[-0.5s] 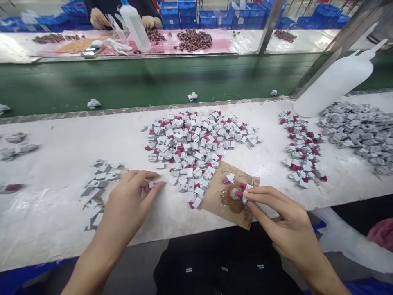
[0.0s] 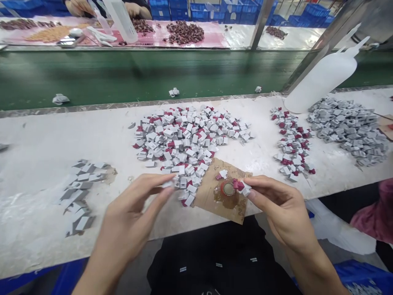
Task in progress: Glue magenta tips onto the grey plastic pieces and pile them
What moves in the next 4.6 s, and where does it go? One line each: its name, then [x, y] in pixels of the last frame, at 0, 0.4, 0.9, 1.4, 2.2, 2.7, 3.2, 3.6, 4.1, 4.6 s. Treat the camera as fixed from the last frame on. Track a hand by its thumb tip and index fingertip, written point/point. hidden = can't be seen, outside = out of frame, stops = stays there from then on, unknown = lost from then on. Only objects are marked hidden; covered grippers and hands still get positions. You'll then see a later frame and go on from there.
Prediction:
grey piece with magenta tip: [242, 188] [239, 184] [237, 189] [237, 184] [212, 162] [196, 89] [187, 90] [180, 90] stops
grey piece with magenta tip: [259, 88] [259, 88] [259, 88] [259, 88] [259, 88] [220, 83] [266, 168] [255, 179] [246, 186] [231, 189]
small grey plastic piece: [168, 184] [225, 183] [227, 187] [227, 181] [206, 159] hidden hidden hidden hidden hidden
small grey plastic piece: hidden hidden hidden hidden hidden hidden hidden hidden [88, 183] [147, 186]
left hand: [175, 188]/[176, 179] [235, 187]/[235, 179] [239, 193]/[237, 179] [239, 186]/[233, 181] [215, 161]/[214, 160] [194, 90]/[194, 88] unknown
right hand: [245, 190]/[245, 183] [243, 187]/[241, 179] [238, 191]/[238, 184] [239, 185]/[239, 181] [230, 109]/[222, 103] [223, 100]/[218, 96] [264, 176]/[260, 172] [259, 186]/[256, 181] [254, 191]/[252, 184] [243, 197]/[233, 193]

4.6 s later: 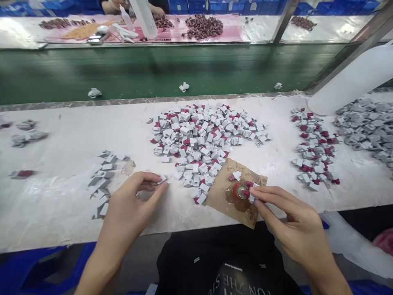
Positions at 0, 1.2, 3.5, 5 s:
grey piece with magenta tip: [249, 193] [258, 187] [174, 98] [174, 98]
grey piece with magenta tip: [278, 85] [278, 85] [265, 197] [257, 201]
small grey plastic piece: [161, 179] [243, 185] hidden hidden
left hand: [166, 182]/[159, 182] [247, 189]/[251, 184] [131, 162]/[131, 165] [174, 197]/[172, 191]
right hand: [257, 201]/[248, 196] [256, 191]/[251, 186] [266, 201]/[263, 194] [260, 204]/[257, 195]

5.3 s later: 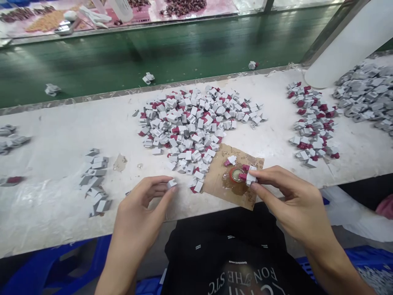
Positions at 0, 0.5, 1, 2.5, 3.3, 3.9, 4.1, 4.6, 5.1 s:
grey piece with magenta tip: [247, 177] [254, 166] [257, 158] [64, 82] stops
grey piece with magenta tip: [252, 65] [252, 65] [252, 65] [275, 167] [247, 173] [252, 172] [262, 171] [248, 128] [205, 60]
grey piece with magenta tip: hidden hidden hidden [304, 27] [304, 27] [304, 27] [304, 27] [304, 27] [244, 62]
small grey plastic piece: [172, 183] [233, 167] [238, 162] hidden hidden hidden hidden hidden hidden
small grey plastic piece: hidden hidden hidden hidden [158, 177] [220, 172] [233, 170] [226, 142] hidden
left hand: [174, 187]/[169, 183] [243, 170]/[243, 164] [245, 167]/[249, 160] [85, 140]/[81, 148] [160, 179]/[155, 180] [233, 175]/[225, 168] [243, 174]/[237, 166] [233, 146]/[230, 135] [203, 70]/[204, 65]
right hand: [253, 182]/[246, 175] [254, 173]/[251, 161] [249, 172]/[245, 160] [275, 177]/[272, 168] [252, 181]/[246, 173] [251, 177]/[247, 164] [253, 175]/[250, 164] [241, 138]/[231, 122] [240, 66]/[240, 66]

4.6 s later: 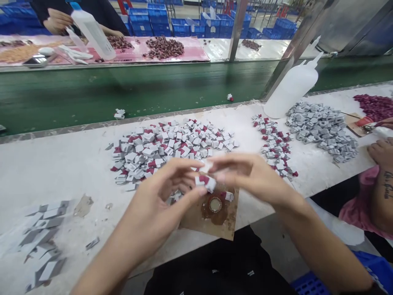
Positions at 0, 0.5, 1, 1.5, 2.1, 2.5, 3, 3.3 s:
grey piece with magenta tip: [207, 181] [184, 100] [170, 106] [137, 120] stops
grey piece with magenta tip: [230, 98] [217, 103] [237, 175] [233, 189] [226, 221] [219, 214] [215, 218] [215, 217]
small grey plastic piece: hidden hidden hidden [33, 229] [142, 216] [157, 217] [154, 216] [147, 223]
left hand: [206, 184]/[203, 173] [183, 107]/[183, 103] [180, 122]/[180, 111] [47, 229]/[46, 220] [141, 216]/[140, 216] [145, 225]/[145, 224] [156, 219]/[156, 215] [150, 226]/[152, 217]
right hand: [213, 175]/[204, 161] [215, 103]/[215, 102] [244, 179]/[242, 175] unknown

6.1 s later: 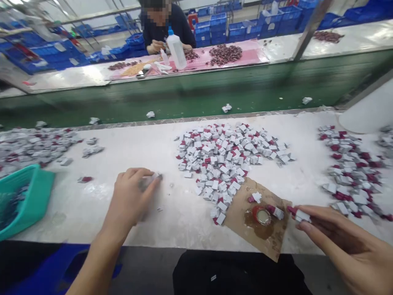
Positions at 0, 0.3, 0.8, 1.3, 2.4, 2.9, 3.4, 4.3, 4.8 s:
grey piece with magenta tip: [299, 215] [285, 217] [279, 217] [276, 207] [238, 130] [249, 108] [177, 113] stops
grey piece with magenta tip: [307, 100] [307, 100] [307, 100] [307, 100] [257, 105] [317, 175] [303, 196] [296, 202] [275, 219]
small grey plastic piece: [154, 177] [179, 186] [191, 192] [267, 204] hidden hidden hidden hidden hidden
small grey plastic piece: hidden hidden hidden hidden hidden hidden hidden [124, 196] [182, 193]
left hand: [157, 177]/[155, 178] [183, 188]/[178, 186] [200, 195]/[192, 191] [274, 209]/[270, 204] [243, 131]/[246, 128] [263, 99]/[254, 98] [214, 157]/[208, 146] [133, 192]/[130, 190] [185, 196]/[180, 195]
right hand: [299, 222]/[299, 213] [291, 224]/[286, 214] [285, 222]/[280, 212] [288, 215]/[286, 206] [256, 106]/[249, 101] [305, 175]/[299, 174] [302, 200]/[296, 194] [303, 208]/[297, 200] [285, 229]/[275, 225]

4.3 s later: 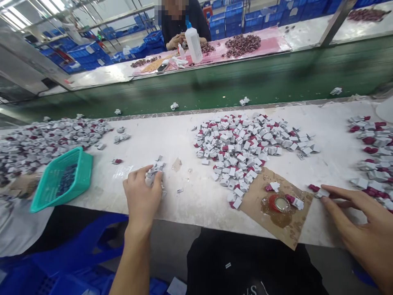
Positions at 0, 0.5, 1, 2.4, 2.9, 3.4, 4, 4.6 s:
grey piece with magenta tip: [319, 191] [297, 200] [307, 201] [276, 89] [267, 89] [258, 98] stops
grey piece with magenta tip: [336, 91] [336, 91] [336, 91] hidden [340, 192] [320, 196] [293, 201] [311, 193]
small grey plastic piece: [150, 175] [201, 177] [215, 180] hidden hidden hidden hidden hidden
small grey plastic piece: hidden hidden hidden hidden hidden [158, 159] [205, 183] [271, 187]
left hand: [158, 172]/[155, 171] [203, 179]/[198, 179] [221, 183]/[214, 177] [269, 100]/[271, 95] [261, 99]/[260, 93] [166, 153]/[160, 157] [214, 183]/[209, 183] [281, 193]/[274, 186]
right hand: [327, 199]/[320, 191] [306, 214]/[295, 209] [307, 207]/[299, 199] [282, 95]/[273, 92] [339, 192]/[331, 178] unknown

